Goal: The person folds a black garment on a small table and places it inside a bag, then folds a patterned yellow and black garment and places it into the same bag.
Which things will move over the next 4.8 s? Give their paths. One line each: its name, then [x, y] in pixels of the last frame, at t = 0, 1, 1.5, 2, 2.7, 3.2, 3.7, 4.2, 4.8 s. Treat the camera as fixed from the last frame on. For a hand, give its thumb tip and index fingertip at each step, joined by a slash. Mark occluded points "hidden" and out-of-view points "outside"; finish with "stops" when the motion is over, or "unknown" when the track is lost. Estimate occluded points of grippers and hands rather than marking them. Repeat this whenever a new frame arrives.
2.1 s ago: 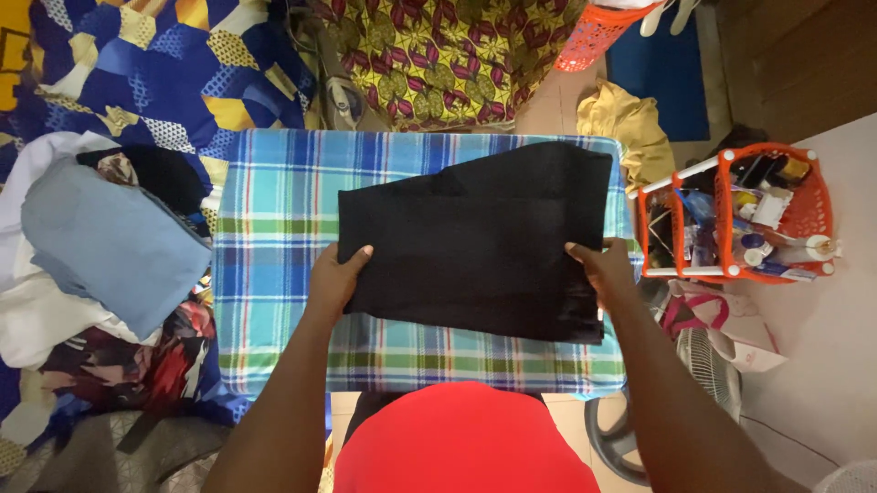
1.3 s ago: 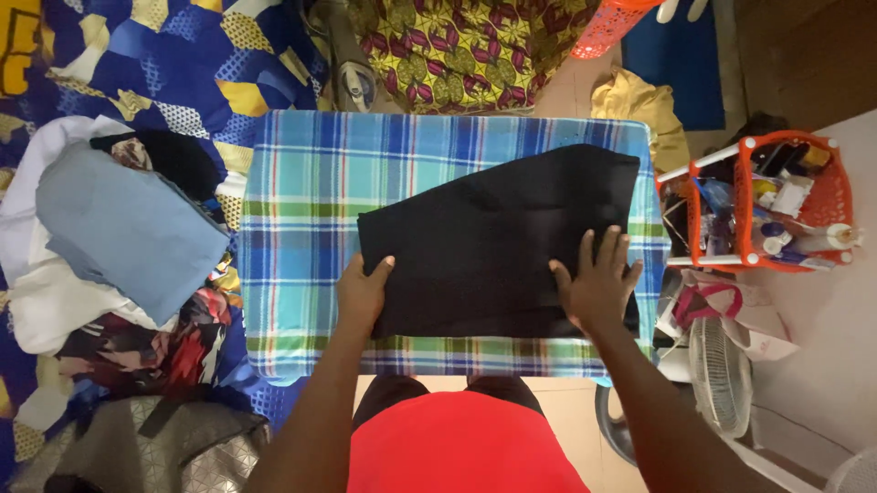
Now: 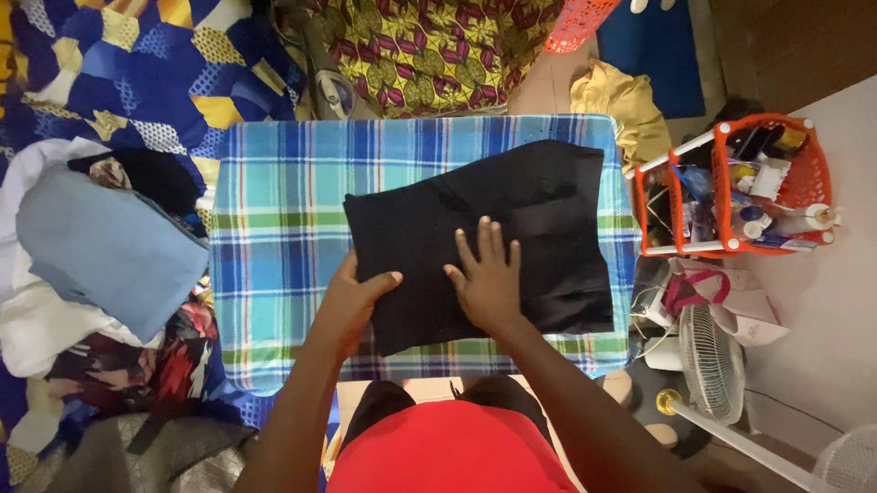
black garment: [482, 249] [548, 222] [549, 228] [549, 228] [553, 246] [523, 279] [328, 349] [165, 454] outside
left hand: [396, 279]/[389, 245] [608, 262]/[588, 214] [567, 274]/[545, 219] [513, 201]/[491, 169] [523, 265]/[511, 261] [474, 293]/[502, 295] [282, 399]/[295, 362] outside/[156, 466] outside
right hand: [451, 267]/[466, 230] [598, 220]/[587, 229] [578, 228]/[596, 198] [566, 247]/[587, 212] [593, 238]/[598, 243] [587, 248]/[548, 251] [384, 309]/[373, 274] [197, 391]/[186, 366] outside

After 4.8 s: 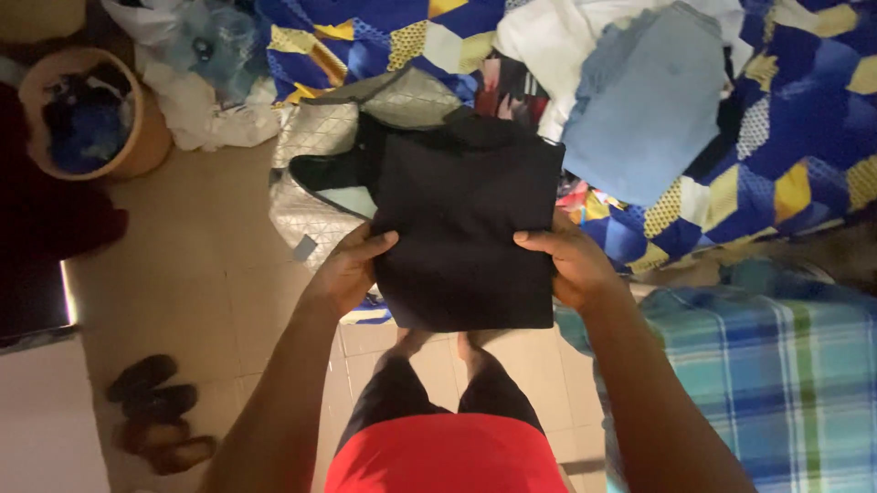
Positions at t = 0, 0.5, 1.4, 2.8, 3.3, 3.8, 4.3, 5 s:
black garment: [466, 226] [410, 196] [375, 170] [364, 146] [362, 155] [379, 211] [381, 226] [382, 194]
silver geometric bag: [349, 164] [349, 164] [349, 164] [334, 157] [323, 154] [332, 178] [338, 199] [341, 182]
left hand: [390, 234]/[403, 214] [348, 193]/[367, 196] [355, 218]/[321, 173] [378, 210]/[378, 179] [380, 216]/[390, 202] [425, 249]/[429, 254] [415, 260]/[421, 262] [401, 223]/[423, 188]
right hand: [518, 240]/[509, 199] [439, 197]/[434, 173] [398, 173]/[406, 162] [423, 218]/[407, 222] [408, 209]/[405, 215] [415, 226]/[408, 234] [422, 202]/[430, 170] [439, 154]/[449, 160]

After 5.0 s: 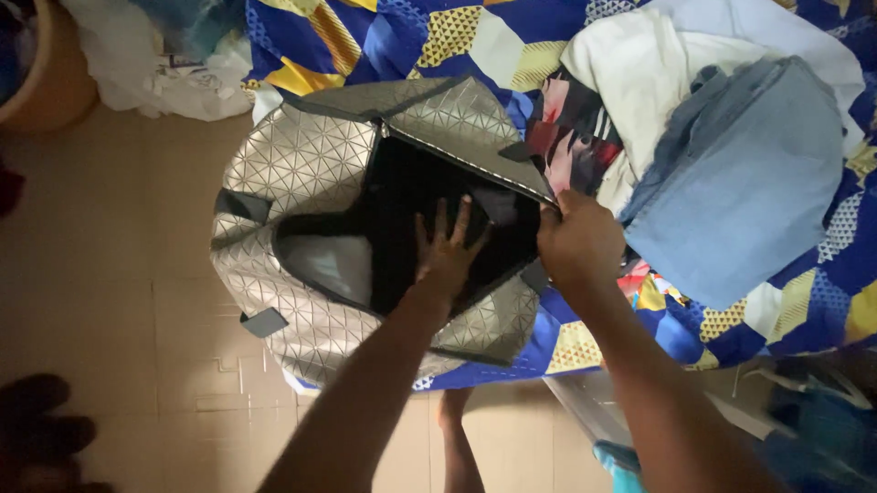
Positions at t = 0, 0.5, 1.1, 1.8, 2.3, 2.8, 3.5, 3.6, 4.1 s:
black garment: [432, 219] [447, 213] [442, 224] [457, 245] [478, 214] stops
light blue jeans: [740, 185] [740, 185] [740, 185] [740, 185] [740, 185] [740, 185] outside outside outside
silver geometric bag: [384, 226] [396, 231] [396, 231] [396, 231] [458, 232] [435, 178] stops
left hand: [453, 265]/[494, 223] [460, 268]/[436, 231] [448, 286]/[405, 230] [445, 219]/[436, 187] [627, 257]/[627, 228] [811, 262]/[793, 239] [839, 154]/[797, 116] [834, 135]/[782, 96] [775, 140]/[736, 112]
right hand: [546, 204]/[557, 213] [440, 228]/[471, 224] [489, 196]/[522, 209] [487, 217]/[490, 202] [802, 317]/[743, 288] outside [781, 162]/[786, 148] [763, 153]/[765, 140] [740, 209]/[720, 166]

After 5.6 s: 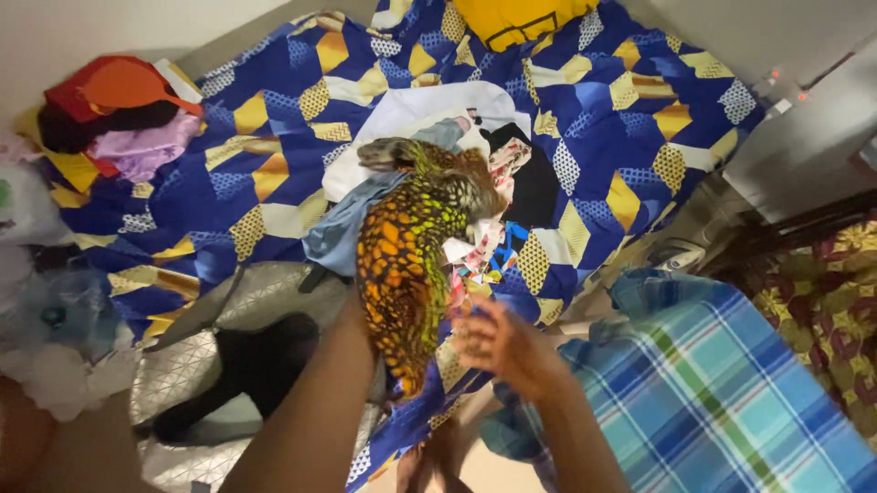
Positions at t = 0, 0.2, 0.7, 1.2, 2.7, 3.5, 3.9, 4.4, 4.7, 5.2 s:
yellow, orange and black patterned trousers: [411, 246] [405, 277] [447, 229] [792, 435] outside outside outside outside outside outside
left hand: [420, 260]/[423, 250] [393, 267]/[400, 254] [320, 202]/[328, 184] [571, 271]/[580, 256] outside [665, 477]/[659, 461] [604, 489]/outside [641, 358]/[640, 356] [701, 367]/[693, 342] [642, 402]/[635, 417]
right hand: [504, 301]/[468, 302] [535, 291]/[484, 289] [673, 265]/[661, 234] outside outside outside outside outside outside outside

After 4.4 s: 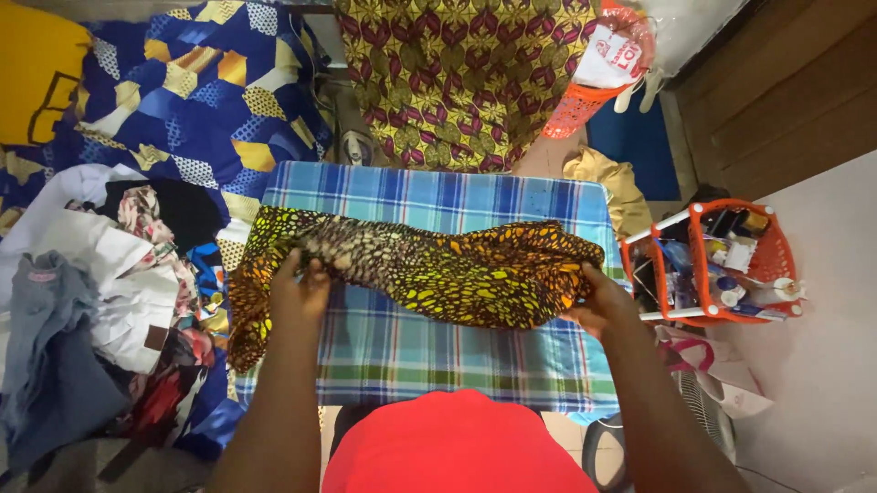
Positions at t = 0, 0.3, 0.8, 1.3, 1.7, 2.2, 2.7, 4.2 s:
yellow, orange and black patterned trousers: [418, 271] [426, 248] [417, 286] [446, 136] [430, 260] [436, 263] [443, 259] [461, 251]
left hand: [295, 253]/[300, 251] [317, 223]/[304, 212] [331, 276]/[345, 287] [244, 166]/[251, 167] [297, 324]/[284, 328] [380, 272]/[372, 258] [538, 266]/[535, 261] [591, 271]/[586, 268]
right hand: [584, 264]/[566, 264] [596, 198]/[582, 196] [593, 301]/[594, 308] [647, 170]/[639, 154] [579, 331]/[587, 333] [577, 327]/[581, 324] [580, 314]/[574, 325] [589, 320]/[592, 335]

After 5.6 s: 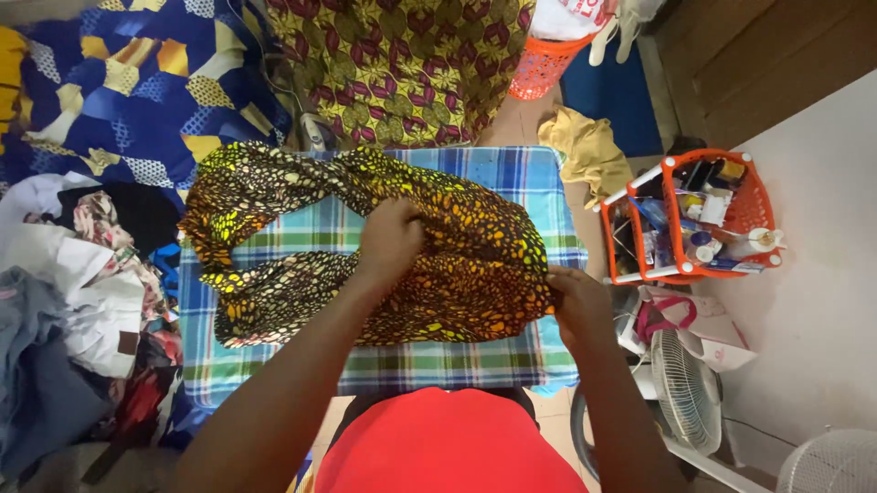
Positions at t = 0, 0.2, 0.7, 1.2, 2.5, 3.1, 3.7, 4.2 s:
yellow, orange and black patterned trousers: [384, 246] [383, 250] [377, 248] [376, 254] [379, 263] [350, 166] [371, 243] [366, 236]
left hand: [416, 223]/[418, 211] [366, 239]/[368, 235] [377, 194]/[375, 210] [351, 271]/[351, 272] [255, 274]/[246, 280] [93, 133]/[115, 116] [217, 267]/[183, 264] [469, 198]/[469, 189]
right hand: [552, 277]/[546, 270] [550, 273]/[538, 278] [539, 281]/[533, 280] [556, 261]/[548, 264] [569, 290]/[565, 275] [585, 166]/[586, 163] [548, 306]/[543, 293] [533, 293]/[534, 293]

